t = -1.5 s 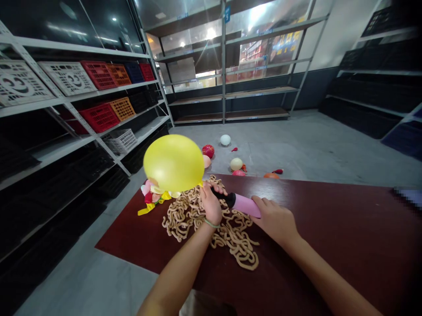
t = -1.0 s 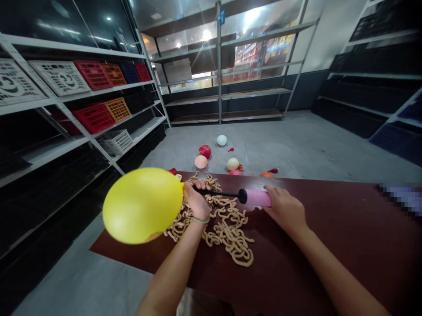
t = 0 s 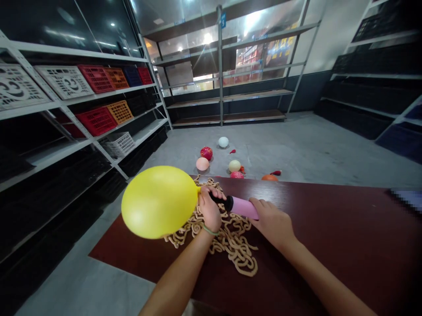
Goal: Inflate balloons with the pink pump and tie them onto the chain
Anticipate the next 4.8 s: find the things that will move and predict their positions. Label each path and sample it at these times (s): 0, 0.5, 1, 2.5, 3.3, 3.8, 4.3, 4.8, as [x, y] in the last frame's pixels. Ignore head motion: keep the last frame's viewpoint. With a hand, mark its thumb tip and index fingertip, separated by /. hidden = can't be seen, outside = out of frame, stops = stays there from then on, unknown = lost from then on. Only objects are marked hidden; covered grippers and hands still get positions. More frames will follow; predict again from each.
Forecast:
yellow balloon with bear print: [160, 202] [147, 182] [163, 180] [149, 167] [150, 168] [165, 185] [111, 171] [118, 155]
pink hand pump: [241, 207] [254, 203] [255, 204] [252, 204] [256, 204] [244, 209] [254, 193] [230, 203]
left hand: [204, 185]/[210, 192] [199, 184]/[204, 191] [205, 186]/[211, 192] [193, 181]/[197, 187] [194, 182]/[198, 187] [207, 186]/[213, 193] [169, 173]/[176, 179] [170, 181]/[177, 188]
right hand: [252, 212]/[251, 201] [265, 206]/[265, 196] [266, 207]/[264, 196] [263, 209]/[260, 198] [267, 207]/[266, 197] [252, 214]/[250, 198] [260, 206]/[261, 189] [244, 212]/[238, 198]

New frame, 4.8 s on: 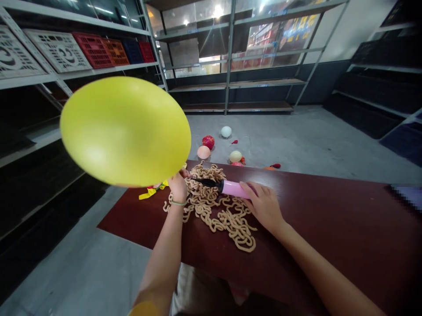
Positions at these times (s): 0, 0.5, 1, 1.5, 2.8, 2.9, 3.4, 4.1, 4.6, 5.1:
yellow balloon with bear print: [125, 132] [161, 141] [208, 131] [257, 153] [264, 156] [265, 155] [257, 160] [256, 160] [268, 165] [272, 165]
pink hand pump: [232, 189] [229, 190] [234, 191] [235, 198] stops
short tan cord piece: hidden hidden hidden hidden hidden hidden hidden [256, 211] [260, 185] [220, 158]
left hand: [176, 163]/[183, 170] [193, 163]/[196, 175] [208, 172]/[207, 181] [221, 183]/[221, 187] [228, 179]/[228, 186] [228, 180]/[228, 187] [231, 184]/[232, 188] [228, 183]/[229, 186] stops
right hand: [246, 197]/[242, 184] [240, 200]/[238, 184] [254, 194]/[261, 176] [227, 180]/[210, 171] [236, 177]/[231, 179] [237, 178]/[230, 180] [254, 209]/[243, 204] [275, 206]/[270, 205] [279, 167]/[275, 167] [229, 148]/[229, 148]

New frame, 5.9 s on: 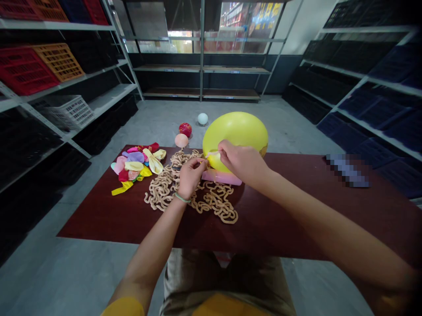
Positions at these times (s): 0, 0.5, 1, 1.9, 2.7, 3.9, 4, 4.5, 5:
yellow balloon with bear print: [235, 140] [210, 121] [226, 112] [236, 141] [257, 149] [285, 160] stops
short tan cord piece: [212, 155] [210, 161] [207, 162] [240, 142] [258, 143] [241, 156] [237, 159] [246, 161] [249, 173]
left hand: [207, 161]/[209, 165] [203, 157]/[205, 161] [200, 159]/[203, 163] [226, 151]/[226, 155] [245, 156]/[248, 154] [251, 160]/[243, 180] [244, 156]/[238, 176] [245, 157]/[243, 171] [249, 171]/[242, 170]
right hand: [223, 152]/[223, 152] [218, 166]/[219, 167] [218, 167]/[213, 170] [263, 131]/[255, 133] [283, 129]/[270, 132] [247, 143]/[243, 143] [258, 142]/[252, 143] [269, 152]/[258, 156] [276, 173]/[273, 178]

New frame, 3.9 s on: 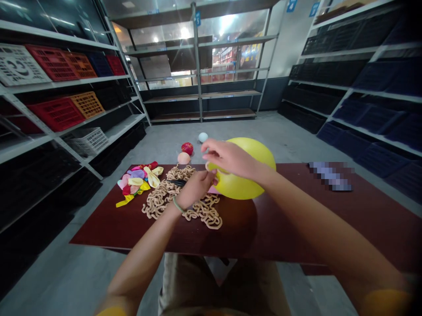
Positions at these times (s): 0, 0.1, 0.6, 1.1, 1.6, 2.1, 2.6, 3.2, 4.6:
yellow balloon with bear print: [243, 168] [240, 167] [240, 168] [239, 167] [238, 166] [237, 166] [234, 166] stops
short tan cord piece: [208, 166] [205, 168] [213, 170] [214, 178] [212, 181] [209, 181] [210, 183] [207, 182] [211, 181]
left hand: [217, 169]/[215, 186] [211, 166]/[212, 182] [211, 167]/[215, 178] [214, 177]/[213, 177] [221, 182]/[218, 181] [212, 176]/[210, 177] [213, 181]/[208, 182] [212, 178]/[207, 182] [217, 180]/[216, 182]
right hand: [207, 156]/[206, 157] [214, 155]/[212, 156] [226, 162]/[223, 165] [231, 177]/[230, 181] [220, 173]/[221, 178] [218, 177]/[218, 179] [219, 174]/[219, 177] [215, 183]/[215, 180] [221, 175]/[221, 178]

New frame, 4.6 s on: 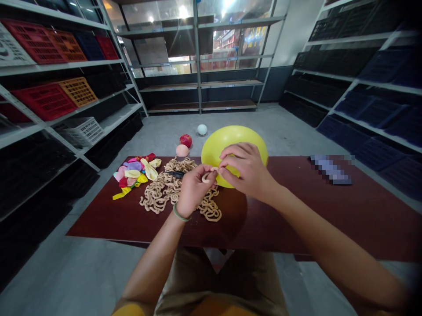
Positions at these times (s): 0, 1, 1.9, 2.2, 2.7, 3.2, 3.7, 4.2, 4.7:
yellow balloon with bear print: [235, 155] [235, 156] [228, 145] [233, 154] [236, 155] [236, 156] [239, 156] [241, 156] [236, 155]
short tan cord piece: [211, 174] [210, 176] [211, 182] [213, 179] [214, 177] [214, 177] [216, 178] [218, 177] [221, 175]
right hand: [222, 167]/[222, 171] [222, 167]/[222, 171] [221, 174]/[220, 177] [222, 174]/[223, 177] [227, 166]/[227, 170] [225, 171]/[223, 172] [230, 168]/[225, 168] [232, 169]/[230, 171] [238, 169]/[233, 170]

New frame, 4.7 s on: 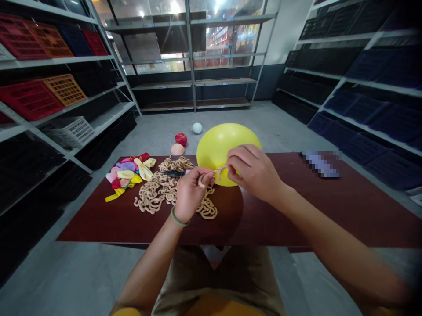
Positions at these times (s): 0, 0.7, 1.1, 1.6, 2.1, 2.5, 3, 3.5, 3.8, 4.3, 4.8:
yellow balloon with bear print: [229, 153] [221, 152] [216, 149] [213, 138] [213, 118] [170, 149] stops
pink hand pump: [204, 176] [204, 176] [204, 176] [204, 176] [204, 176] [204, 176] [192, 176] [193, 177] [189, 172] [178, 165] [205, 165]
short tan cord piece: [215, 173] [212, 173] [213, 175] [209, 160] [214, 143] [206, 132] hidden hidden hidden hidden hidden
cream uninflated balloon: [144, 170] [144, 170] [144, 170] [144, 170] [144, 170] [144, 170] [144, 170] [144, 170] [144, 170] [144, 166] [178, 158]
left hand: [212, 174]/[212, 176] [212, 173]/[211, 175] [209, 175]/[208, 176] [206, 164]/[205, 166] [211, 150]/[211, 145] [193, 156]/[195, 152] [157, 166]/[159, 163] [137, 168]/[138, 166] [137, 160]/[139, 160] [137, 157]/[139, 157] [165, 145]/[173, 152]
right hand: [232, 166]/[227, 168] [225, 170]/[221, 170] [231, 172]/[226, 174] [226, 162]/[218, 154] [226, 147]/[218, 136] [225, 157]/[218, 149] [204, 183]/[201, 171] [205, 183]/[201, 172] [203, 181]/[200, 169] [186, 174]/[185, 167] [210, 175]/[209, 166]

